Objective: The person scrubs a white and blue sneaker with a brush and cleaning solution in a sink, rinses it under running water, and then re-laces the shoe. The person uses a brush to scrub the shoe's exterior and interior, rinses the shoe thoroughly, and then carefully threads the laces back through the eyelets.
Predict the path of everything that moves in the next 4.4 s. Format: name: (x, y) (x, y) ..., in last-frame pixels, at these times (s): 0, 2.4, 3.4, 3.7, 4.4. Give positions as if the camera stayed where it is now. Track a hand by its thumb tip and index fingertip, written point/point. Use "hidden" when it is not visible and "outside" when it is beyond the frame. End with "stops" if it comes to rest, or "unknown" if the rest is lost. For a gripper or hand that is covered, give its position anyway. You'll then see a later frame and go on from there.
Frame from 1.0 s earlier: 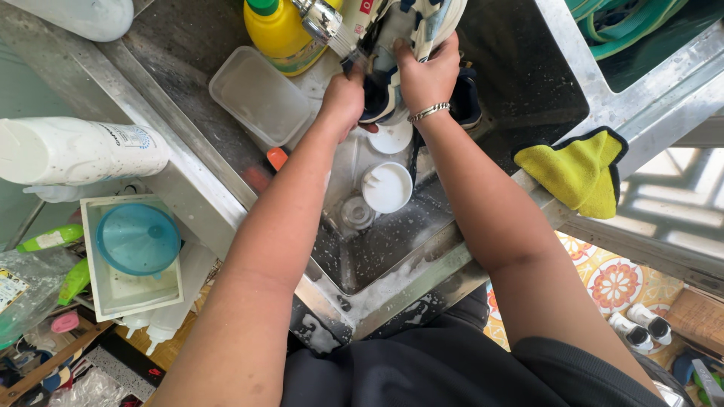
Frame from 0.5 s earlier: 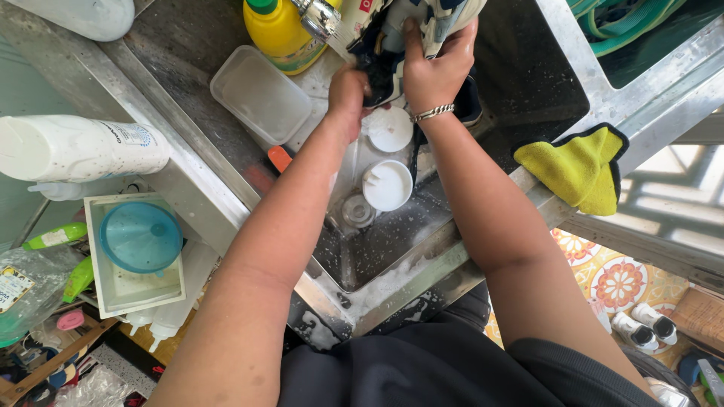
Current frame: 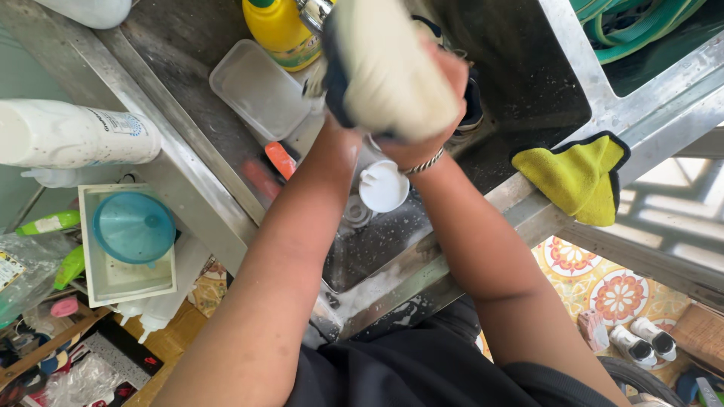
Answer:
white and blue sneaker: (387, 68) (445, 7) (453, 214) (475, 145) (356, 107)
chrome flexible faucet: (315, 12) hidden (317, 186) stops
right hand: (388, 68)/(405, 44) outside (544, 252)/(490, 210) (503, 174)/(485, 170) (349, 119)/(364, 88)

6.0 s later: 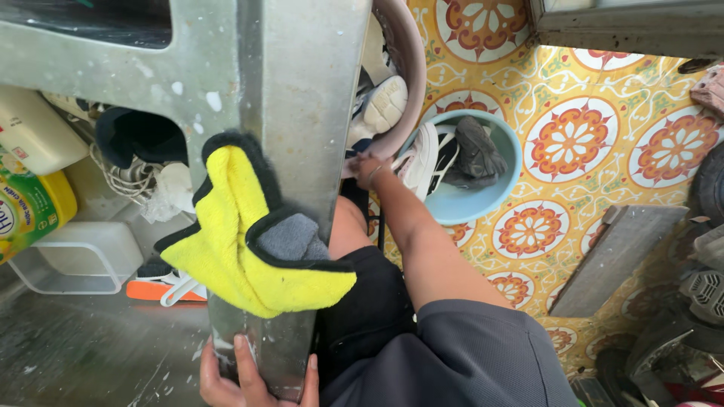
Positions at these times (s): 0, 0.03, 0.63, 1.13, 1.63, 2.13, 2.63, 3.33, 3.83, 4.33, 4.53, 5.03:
white and blue sneaker: (124, 130) (124, 130) (124, 130) (124, 130) (124, 130) (403, 144) (354, 264) (332, 280) (328, 295) (317, 302) (312, 299) (299, 315)
white shoelace: hidden hidden hidden (349, 81) (349, 81) (354, 130) (361, 205) (333, 264) (326, 284) (373, 241) (363, 244) (296, 341)
left hand: (304, 354)/(238, 337) (305, 353)/(239, 335) (340, 288)/(306, 233) (427, 232)/(404, 173) (373, 266)/(364, 234) (357, 271)/(354, 254) (341, 256)/(334, 239) (333, 291)/(332, 276) (337, 298)/(340, 291) (325, 306)/(327, 304) (314, 312)/(319, 307) (314, 360)/(292, 353)
right hand: (363, 180)/(350, 161) (357, 180)/(347, 161) (417, 196)/(419, 184) (499, 180)/(502, 170) (415, 141)/(413, 131) (420, 139)/(418, 125) (387, 264)/(395, 259) (387, 249)/(383, 236) (355, 256)/(356, 250) (575, 153)/(566, 160) (521, 169)/(547, 153) (339, 318)/(339, 262)

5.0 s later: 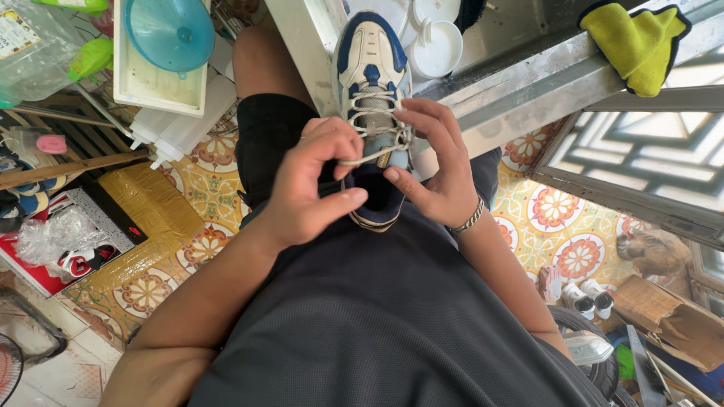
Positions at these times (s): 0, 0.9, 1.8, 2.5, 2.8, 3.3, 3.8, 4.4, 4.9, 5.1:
white and blue sneaker: (373, 119) (329, 134) (319, 145) (320, 140) (327, 139) (313, 133) (293, 141) (341, 129) (380, 125) (402, 122)
white shoelace: (376, 130) (352, 114) (358, 135) (379, 121) (387, 118) (352, 118) (376, 118) (372, 112) (386, 121) (379, 116)
left hand: (359, 195)/(340, 179) (361, 174)/(345, 140) (356, 182)/(365, 133) (346, 180)/(352, 127) (349, 180)/(353, 142) (353, 174)/(343, 144) (357, 180)/(359, 142) (349, 178)/(363, 131) (373, 151)/(360, 140) (366, 112)/(336, 134)
right hand: (384, 172)/(400, 111) (372, 143)/(357, 137) (391, 149)/(391, 153) (436, 109)/(452, 97) (499, 78)/(496, 94) (376, 138)/(363, 127) (418, 103)/(425, 106) (401, 152)/(425, 123) (411, 167)/(427, 125) (411, 168)/(429, 125)

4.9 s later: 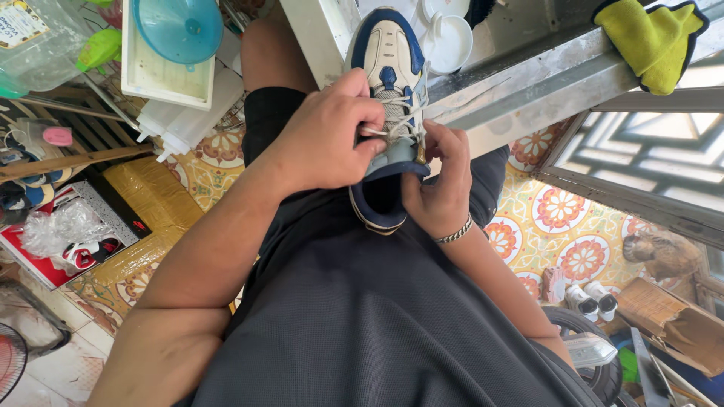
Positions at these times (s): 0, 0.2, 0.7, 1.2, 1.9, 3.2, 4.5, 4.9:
white and blue sneaker: (388, 119) (387, 117) (390, 117) (396, 122) (399, 121) (400, 119) (402, 115) (401, 121)
white shoelace: (390, 116) (383, 111) (377, 106) (390, 109) (377, 107) (416, 120) (376, 92) (416, 104)
left hand: (377, 146)/(364, 135) (370, 107)/(340, 130) (329, 105)/(317, 47) (359, 102)/(343, 94) outside (374, 161)/(404, 107) (299, 20)/(302, 47) (411, 97)/(403, 91)
right hand: (416, 163)/(432, 120) (415, 165)/(434, 120) (412, 170)/(417, 128) (417, 174)/(420, 131) (415, 177)/(422, 132) (580, 139)/(624, 124) (426, 163)/(442, 88) (423, 164)/(453, 84)

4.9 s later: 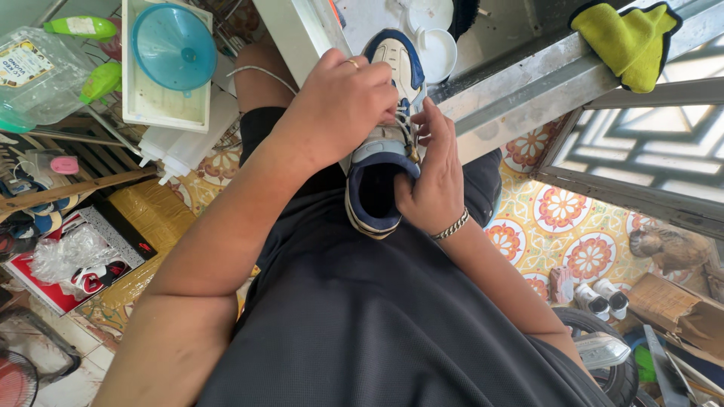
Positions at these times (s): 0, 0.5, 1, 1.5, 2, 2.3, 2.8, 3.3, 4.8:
white shoelace: (398, 116) (355, 105) (392, 116) (365, 114) (369, 107) (377, 116) (393, 117) (410, 126) (392, 114)
left hand: (393, 111)/(385, 106) (259, 12)/(250, 12) (389, 111)/(389, 103) (346, 43)/(338, 29) (367, 158)/(370, 140) (358, 172)/(367, 162) (362, 177)/(367, 173) (368, 173)/(364, 172) (368, 182)/(371, 157)
right hand: (410, 173)/(430, 97) (407, 173)/(416, 106) (409, 169)/(415, 129) (403, 173)/(411, 130) (395, 122)/(391, 108) (415, 112)/(417, 123) (524, 93)/(517, 27) (563, 71)/(573, 107) (406, 97)/(409, 105)

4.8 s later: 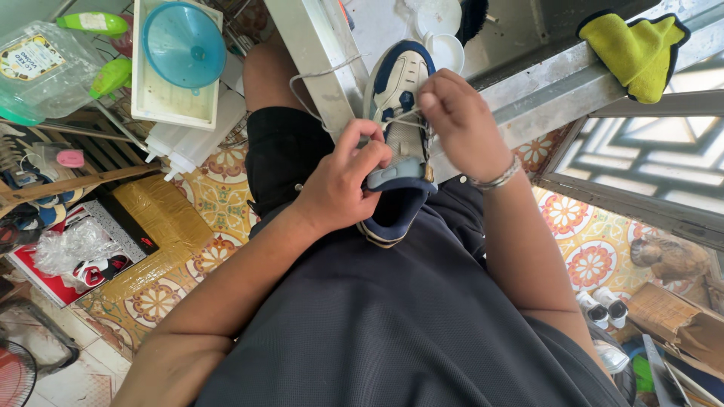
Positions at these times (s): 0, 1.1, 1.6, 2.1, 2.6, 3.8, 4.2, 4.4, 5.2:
white shoelace: (405, 118) (430, 110) (405, 115) (392, 112) (403, 116) (377, 106) (406, 115) (368, 88) (364, 78)
left hand: (378, 185)/(383, 160) (371, 184)/(371, 168) (372, 179)/(375, 162) (371, 180)/(375, 158) (369, 176)/(376, 157) (344, 85)/(338, 58) (390, 99)/(389, 98) (304, 14)/(308, 13) outside
right hand: (420, 101)/(422, 110) (527, 78)/(525, 69) (463, 79)/(496, 39) (396, 113)/(405, 108) (434, 62)/(438, 51) (401, 146)/(413, 102) (403, 147)/(426, 92) stops

